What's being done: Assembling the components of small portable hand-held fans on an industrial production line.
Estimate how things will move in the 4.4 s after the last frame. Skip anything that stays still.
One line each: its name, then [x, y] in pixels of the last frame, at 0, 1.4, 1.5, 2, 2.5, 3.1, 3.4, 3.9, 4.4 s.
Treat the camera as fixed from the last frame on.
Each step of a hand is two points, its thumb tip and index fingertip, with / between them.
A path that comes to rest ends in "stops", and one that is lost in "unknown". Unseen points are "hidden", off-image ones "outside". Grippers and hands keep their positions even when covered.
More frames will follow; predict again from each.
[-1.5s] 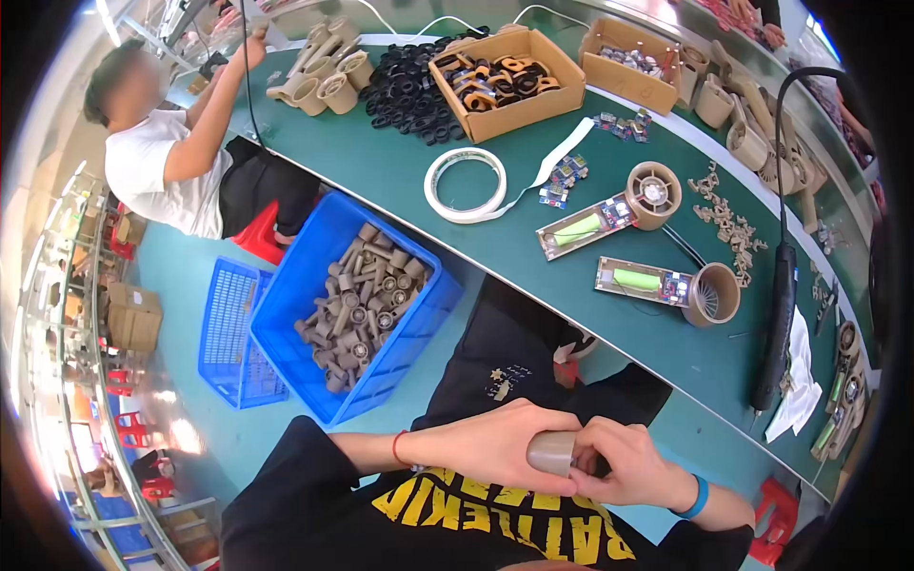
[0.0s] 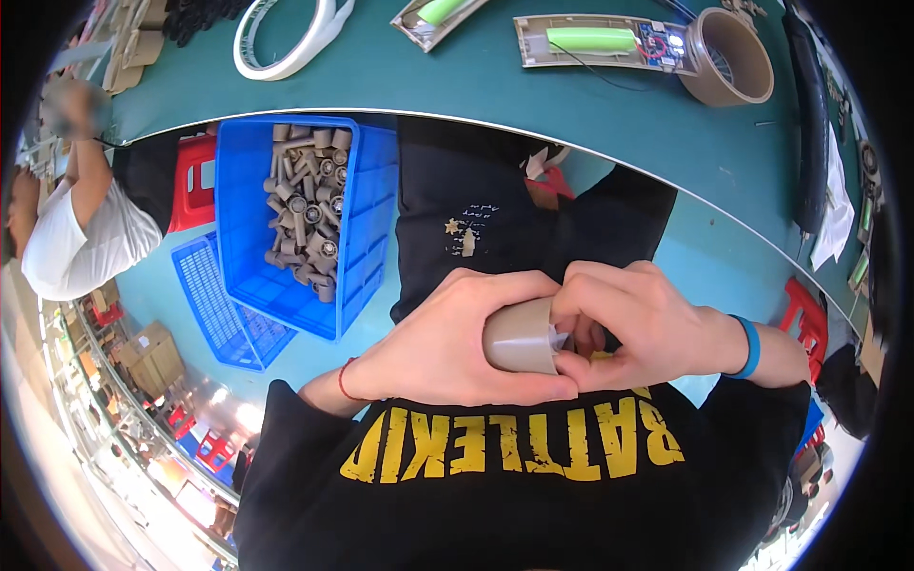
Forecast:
beige round fan motor housing: [526, 337] [754, 36] [758, 46] [774, 75] [762, 83] [689, 83] [601, 61] [525, 85] [599, 154]
beige fan body with green battery: [650, 49] [679, 71] [685, 74] [682, 78] [678, 112] [634, 269] [511, 320] [495, 328] [543, 372]
metal tweezers: [680, 9] [680, 9] [680, 9] [680, 9] [680, 9] [680, 9] [680, 9] [740, 133] [675, 281]
left hand: [562, 390]/[559, 332] [674, 103]/[659, 46] [680, 106]/[670, 52] [680, 119]/[667, 52] [702, 134]/[667, 62] [711, 158]/[685, 58] [548, 131]/[640, 49] [529, 233]/[548, 11] [585, 390]/[632, 47]
right hand: [556, 361]/[569, 328] [792, 82]/[738, 15] [791, 88]/[736, 23] [793, 119]/[747, 46] [792, 137]/[759, 89] unknown

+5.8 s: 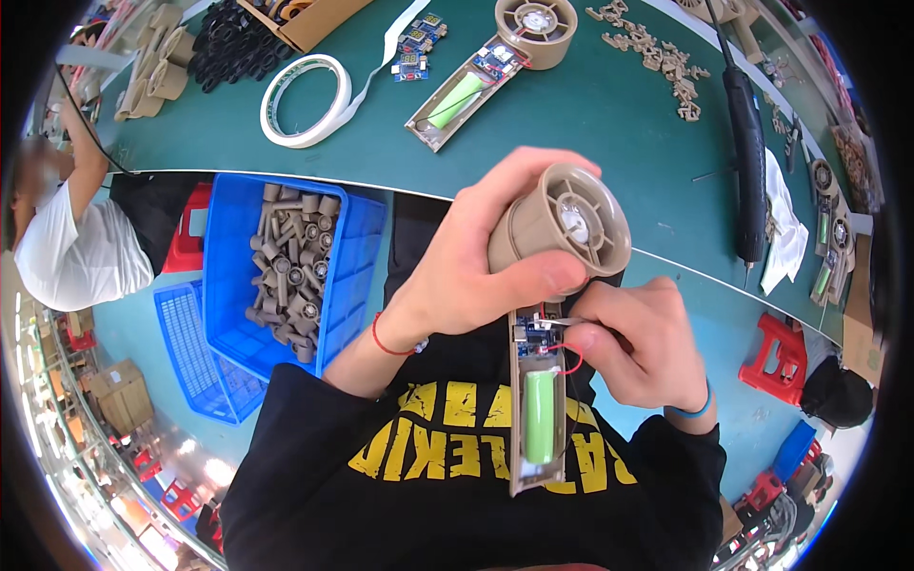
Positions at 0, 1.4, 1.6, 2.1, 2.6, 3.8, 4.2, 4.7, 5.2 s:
beige round fan motor housing: [566, 226] [586, 223] [575, 224] [579, 252] [559, 269] [494, 414] [500, 430] [502, 433] [505, 437]
beige fan body with green battery: [538, 343] [570, 334] [573, 336] [581, 359] [561, 374] [519, 433] [522, 450] [524, 453] [527, 455]
metal tweezers: [574, 323] [615, 340] [611, 360] [611, 402] [595, 409] [537, 410] [546, 427] [548, 431] [556, 435]
left hand: [588, 283]/[592, 164] [608, 282]/[593, 141] [602, 258]/[594, 164] [630, 280]/[591, 194] [587, 295]/[574, 212] [500, 446]/[535, 379] [491, 455]/[523, 413] [491, 457]/[524, 421] [492, 459]/[523, 424]
right hand: [558, 333]/[580, 331] [589, 324]/[598, 314] [596, 323]/[607, 317] [612, 342]/[624, 343] [597, 359]/[613, 357] [524, 417]/[534, 424] [530, 436]/[539, 442] [536, 441]/[542, 446] [543, 444]/[556, 448]

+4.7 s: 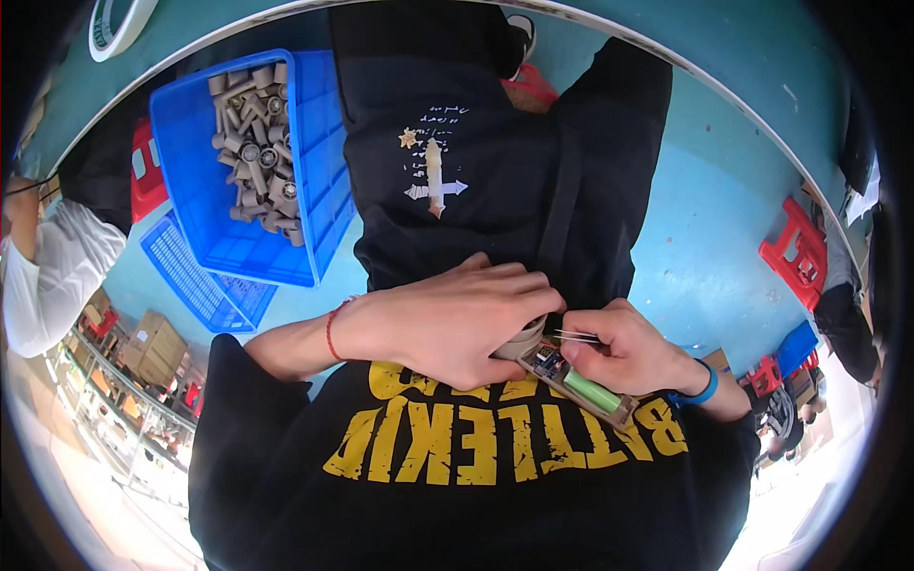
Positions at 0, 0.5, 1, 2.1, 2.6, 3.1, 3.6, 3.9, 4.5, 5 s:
beige round fan motor housing: [523, 338] [526, 341] [525, 337] [573, 302] [580, 315] [575, 311] [580, 312] [579, 299] [572, 265] [560, 268]
beige fan body with green battery: [550, 365] [553, 365] [555, 359] [589, 388] [599, 387] [596, 381] [592, 382] [597, 371] [583, 340] [570, 349]
metal tweezers: [580, 337] [589, 343] [596, 337] [600, 275] [596, 309] [597, 296] [621, 327] [620, 312] [606, 262] hidden
left hand: [510, 371]/[549, 320] [511, 371]/[548, 321] [514, 367]/[550, 317] [554, 378]/[606, 269] [580, 390]/[595, 292] [582, 368]/[579, 268] [565, 386]/[600, 297] [570, 372]/[595, 303] [548, 344]/[586, 291] [544, 347]/[570, 301]
right hand: [564, 352]/[571, 356] [573, 357]/[589, 360] [575, 351]/[589, 357] [545, 373]/[568, 236] [556, 369]/[576, 270] [554, 350]/[570, 252] [558, 378]/[580, 254] [572, 393]/[576, 242] [566, 316]/[556, 224] [549, 319]/[542, 231]

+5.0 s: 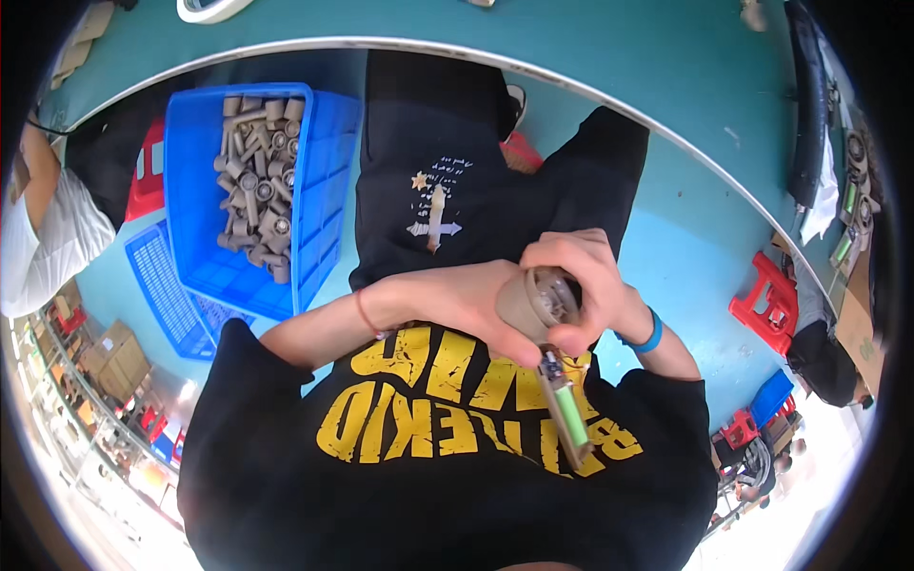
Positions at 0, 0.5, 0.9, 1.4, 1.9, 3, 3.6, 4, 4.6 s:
beige round fan motor housing: [546, 298] [545, 315] [551, 353] [568, 332] [576, 326] [583, 336] [557, 247] [512, 274] [496, 309]
beige fan body with green battery: [554, 371] [543, 390] [542, 425] [573, 404] [579, 399] [586, 390] [586, 313] [547, 338] [529, 347]
metal tweezers: hidden hidden hidden hidden hidden [598, 340] [647, 284] [592, 313] [550, 327]
left hand: [531, 368]/[553, 332] [521, 378]/[525, 360] [508, 419]/[532, 407] [551, 397]/[560, 371] [543, 396]/[585, 344] [542, 390]/[591, 340] [532, 357]/[587, 219] [498, 341]/[547, 243] [472, 343]/[520, 302]
right hand: [536, 343]/[531, 266] [529, 353]/[534, 285] [544, 386]/[534, 322] [552, 357]/[555, 301] [551, 350]/[570, 278] [562, 378]/[575, 291] [609, 348]/[613, 275] [568, 330]/[564, 331] [554, 340]/[544, 334]

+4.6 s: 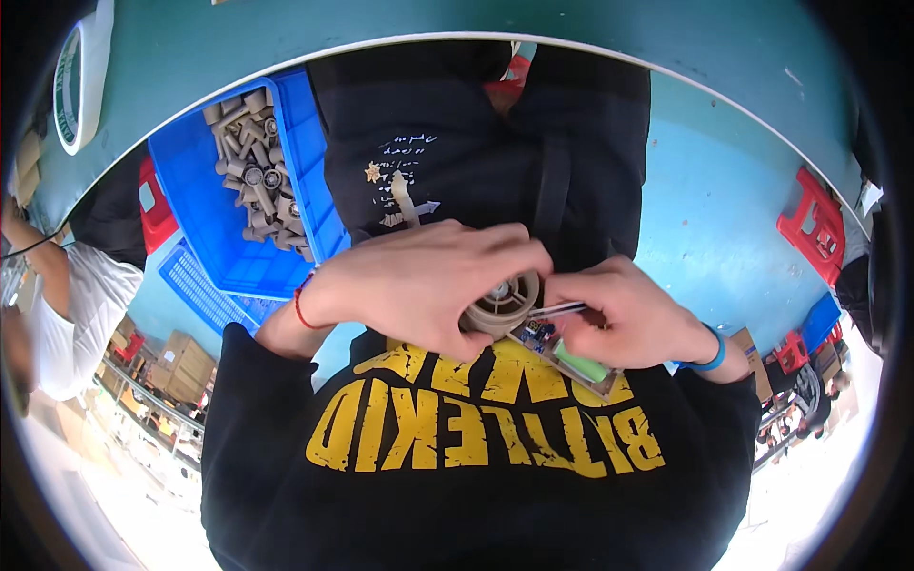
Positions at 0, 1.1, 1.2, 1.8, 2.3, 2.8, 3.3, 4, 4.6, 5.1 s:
beige round fan motor housing: [500, 295] [500, 317] [500, 317] [499, 329] [510, 317] [591, 156] hidden hidden hidden hidden
beige fan body with green battery: [540, 335] [542, 345] [542, 345] [538, 353] [556, 341] [612, 250] outside outside outside hidden
metal tweezers: [563, 310] [585, 340] [585, 341] [570, 377] [604, 361] [789, 91] [797, 61] [790, 50] [765, 44] [784, 66]
left hand: [477, 337]/[527, 283] [490, 347]/[523, 300] [489, 347]/[523, 300] [485, 354]/[518, 309] [492, 335]/[556, 287] unknown
right hand: [568, 325]/[557, 318] [585, 347]/[579, 347] [584, 349]/[574, 347] [579, 360]/[588, 360] [600, 350]/[601, 354] [732, 88]/[735, 87] unknown

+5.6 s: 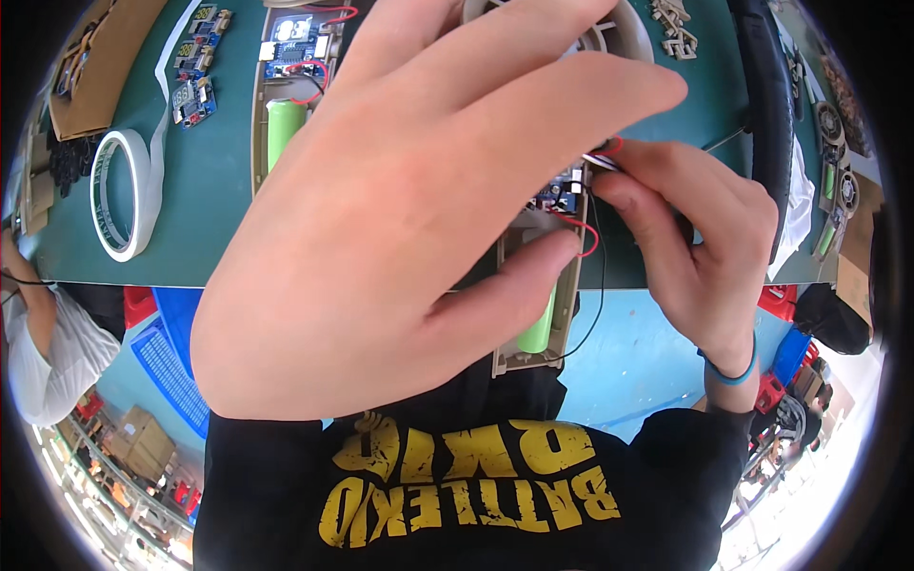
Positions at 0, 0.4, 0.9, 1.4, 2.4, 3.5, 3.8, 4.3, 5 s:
beige round fan motor housing: [586, 36] [621, 40] [608, 111] [619, 102] [573, 84] [566, 87] [564, 83] [548, 74] [556, 93]
beige fan body with green battery: [554, 204] [548, 201] [543, 206] [541, 202] [555, 217] [543, 209] [543, 206] [534, 204] [543, 205]
metal tweezers: [606, 164] [594, 163] [589, 164] [594, 175] [689, 137] [623, 166] [605, 156] [597, 154] [597, 150]
left hand: [464, 210]/[600, 157] [516, 226]/[653, 183] [510, 235]/[646, 195] [510, 228]/[648, 177] [573, 266]/[685, 250] [575, 232]/[682, 200] [570, 231]/[680, 198] [578, 236]/[684, 198] [577, 221]/[677, 180]
right hand: [615, 189]/[612, 167] [612, 195]/[618, 170] [618, 210]/[607, 158] [624, 209]/[612, 151] [669, 180]/[658, 131] [694, 210]/[656, 166] [683, 205]/[647, 159] [680, 199]/[640, 144] [685, 207]/[646, 155]

